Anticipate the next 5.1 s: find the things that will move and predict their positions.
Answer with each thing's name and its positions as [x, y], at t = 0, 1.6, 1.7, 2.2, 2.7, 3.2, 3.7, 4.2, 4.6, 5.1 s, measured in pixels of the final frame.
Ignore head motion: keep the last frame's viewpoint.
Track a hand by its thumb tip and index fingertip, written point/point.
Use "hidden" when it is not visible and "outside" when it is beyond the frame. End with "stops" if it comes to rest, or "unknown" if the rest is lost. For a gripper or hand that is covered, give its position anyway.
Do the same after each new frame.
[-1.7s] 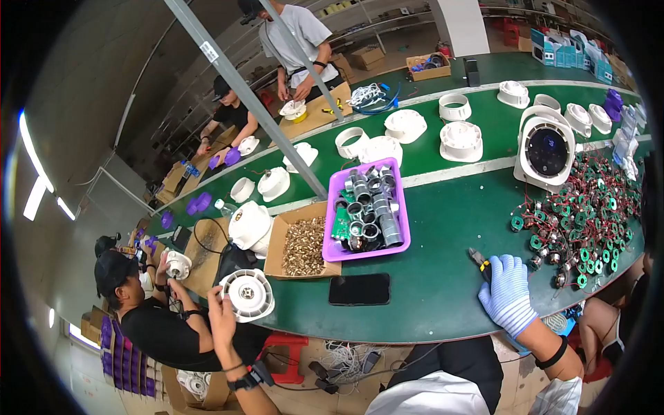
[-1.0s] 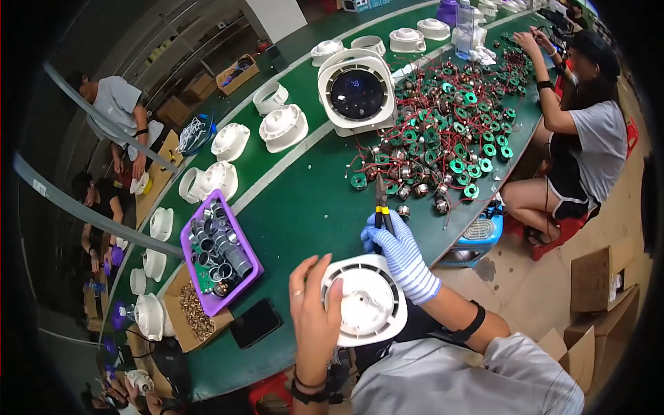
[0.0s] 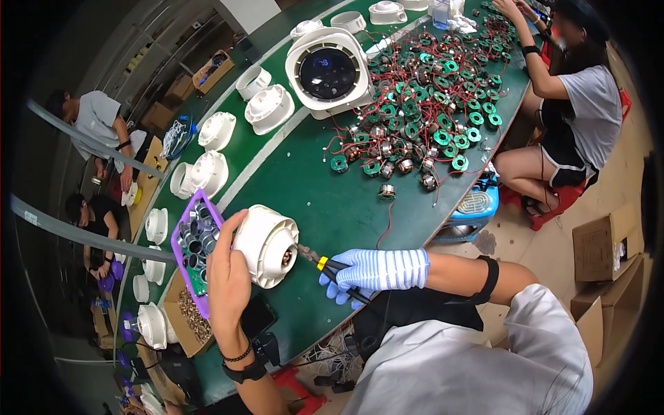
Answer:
yellow and black pliers: [322, 262] [303, 270] [300, 270] [301, 262] [312, 259] [321, 256] [329, 254] [328, 253] [321, 256] [357, 302]
white plastic fan housing: [266, 246] [266, 240] [266, 241] [269, 234] [278, 230] [287, 227] [294, 222] [301, 222] [299, 225] [257, 206]
small motor stator with red wire: [286, 257] [282, 258] [281, 260] [284, 253] [293, 250] [303, 246] [308, 242] [309, 241] [303, 245] [325, 277]
left hand: [233, 251]/[242, 215] [249, 216]/[253, 207] [250, 218]/[253, 212] [252, 209]/[254, 215] [260, 202]/[264, 205] [272, 199]/[274, 202] [280, 196]/[282, 198] [307, 190]/[289, 180] [317, 198]/[285, 187] [253, 178]/[232, 174]
right hand: [333, 285]/[324, 284] [309, 286]/[310, 283] [312, 282]/[314, 276] [317, 279]/[321, 263] [318, 284]/[322, 274] [329, 278]/[331, 266] [333, 282]/[332, 275] [328, 280]/[331, 277] [321, 282]/[325, 279] [359, 323]/[359, 315]

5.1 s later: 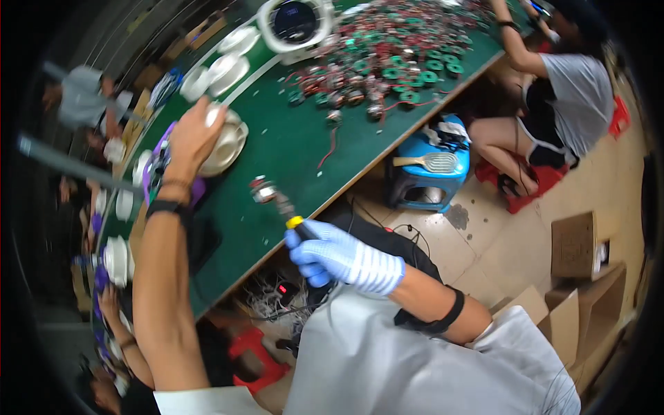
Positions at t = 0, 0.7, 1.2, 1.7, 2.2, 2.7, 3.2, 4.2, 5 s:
yellow and black pliers: [294, 221] [437, 77] [445, 58] [300, 182] [296, 185] [290, 191] [283, 188] [299, 175] [296, 173]
white plastic fan housing: [221, 140] [225, 147] [224, 149] [203, 120] [164, 133] stops
white plastic fan housing: [158, 313] [158, 313] [158, 313] [158, 313] [158, 313] hidden hidden [169, 324] [200, 236]
left hand: [220, 112]/[203, 111] [229, 118]/[213, 123] [239, 125]/[214, 124] [190, 95]/[180, 110] [163, 135]/[155, 133] [156, 123]/[161, 129] [334, 21]/[343, 32] [163, 338]/[164, 340] [256, 78]/[242, 59]
right hand: [293, 244]/[295, 236] [448, 93]/[451, 83] [462, 73]/[457, 52] [316, 198]/[305, 166] [312, 202]/[297, 164] [304, 204]/[294, 173] [298, 199]/[293, 171] [318, 185]/[304, 155] [286, 175]/[287, 159]

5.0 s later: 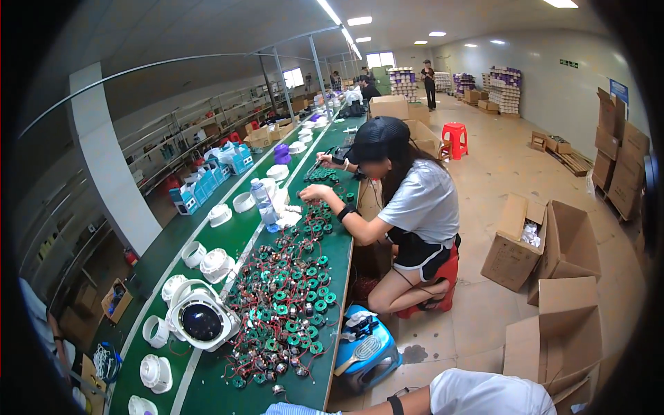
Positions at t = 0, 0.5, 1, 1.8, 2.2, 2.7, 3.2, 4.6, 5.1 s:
left hand: [199, 374]/[175, 355] [208, 408]/[204, 413] [200, 405]/[198, 413] [193, 400]/[191, 402] [191, 401]/[189, 404] [189, 400]/[189, 405] [187, 397]/[189, 402] [177, 405]/[185, 405] [179, 405]/[188, 405]

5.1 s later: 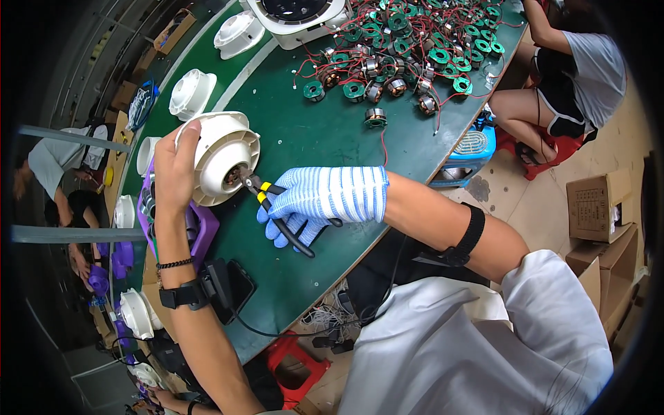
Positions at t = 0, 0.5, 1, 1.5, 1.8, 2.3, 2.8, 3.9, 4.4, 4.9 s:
yellow and black pliers: [262, 191] [258, 184] [270, 180] [281, 165] [276, 171] [282, 185] [269, 184] [254, 178] [251, 168] [300, 160]
white plastic fan housing: [223, 158] [223, 158] [228, 147] [229, 142] [226, 148] [221, 161] [229, 158] [226, 149] [228, 148] [217, 155]
small motor stator with red wire: [234, 176] [233, 178] [240, 166] [243, 156] [241, 162] [243, 176] [240, 175] [231, 172] [235, 170] [227, 169]
left hand: [196, 124]/[213, 127] [199, 121]/[216, 126] [217, 106]/[220, 121] [219, 98]/[217, 115] [213, 105]/[212, 123] [183, 188]/[177, 168] [208, 123]/[199, 132] [224, 109]/[196, 124] [234, 111]/[201, 121] [234, 116]/[188, 124]
right hand: [263, 212]/[264, 224] [253, 196]/[260, 221] [275, 207]/[298, 214] [297, 195]/[310, 171] [282, 194]/[281, 199] [285, 207]/[285, 213] [274, 201]/[303, 220] [246, 196]/[267, 206] [276, 186]/[282, 184] [262, 192]/[262, 180]

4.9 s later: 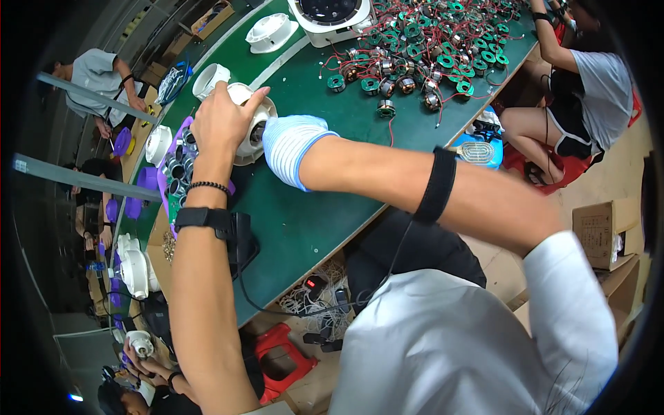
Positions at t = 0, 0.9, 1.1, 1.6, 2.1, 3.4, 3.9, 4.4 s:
yellow and black pliers: [323, 132] [438, 130] [476, 71] [409, 134] [349, 190] [340, 171] stops
white plastic fan housing: [249, 123] [258, 120] [260, 123] [280, 125] [210, 85] stops
white plastic fan housing: [158, 143] [158, 143] [158, 143] [158, 143] [158, 143] [158, 143] [172, 102] [121, 51]
small motor stator with red wire: [257, 134] [399, 95] [457, 39] hidden hidden hidden hidden hidden
small motor stator with red wire: hidden hidden hidden hidden hidden [178, 112] [183, 116] [177, 85]
left hand: [272, 89]/[229, 91] [250, 95]/[238, 107] [251, 96]/[242, 110] [311, 153]/[281, 123] [216, 85]/[199, 83] [177, 132]/[176, 136] [180, 132]/[184, 133] [156, 95]/[148, 91]
right hand: [285, 158]/[287, 149] [433, 140]/[438, 128] [467, 77]/[476, 67] outside [361, 195]/[347, 167] outside [326, 7]/outside [309, 1]/outside

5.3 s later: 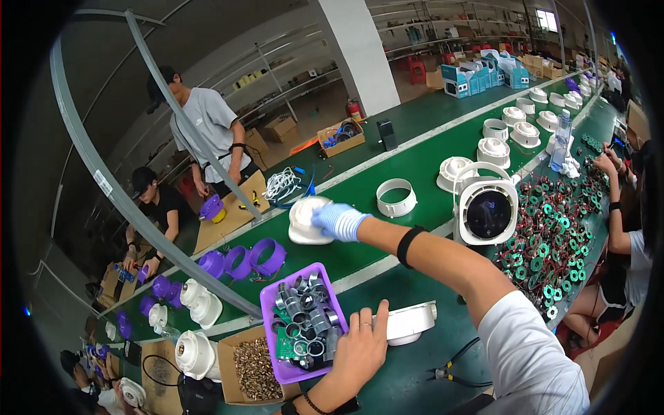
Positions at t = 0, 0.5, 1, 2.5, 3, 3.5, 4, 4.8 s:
yellow and black pliers: [449, 371] [449, 371] [451, 368] [421, 318] [465, 360] [530, 346] [596, 246] outside
white plastic fan housing: [310, 220] [358, 219] [358, 219] [358, 219] [358, 219] [358, 219] [358, 219] hidden
white plastic fan housing: [409, 323] [421, 328] [426, 313] [478, 337] [422, 324] [340, 232] [484, 261] hidden
small motor stator with red wire: hidden hidden hidden [407, 310] [451, 339] [518, 318] hidden hidden
left hand: [380, 340]/[379, 304] [398, 334]/[389, 295] [421, 297]/[419, 266] [422, 271]/[390, 266] [383, 268]/[351, 255] [293, 218]/[303, 221] [372, 251]/[362, 233] [443, 405]/[439, 358]
right hand: [326, 232]/[321, 226] [353, 223]/[349, 216] [466, 377]/[470, 353] [424, 336]/[427, 335] [457, 375]/[459, 371] [525, 358]/[533, 348] [593, 257]/[597, 238] outside

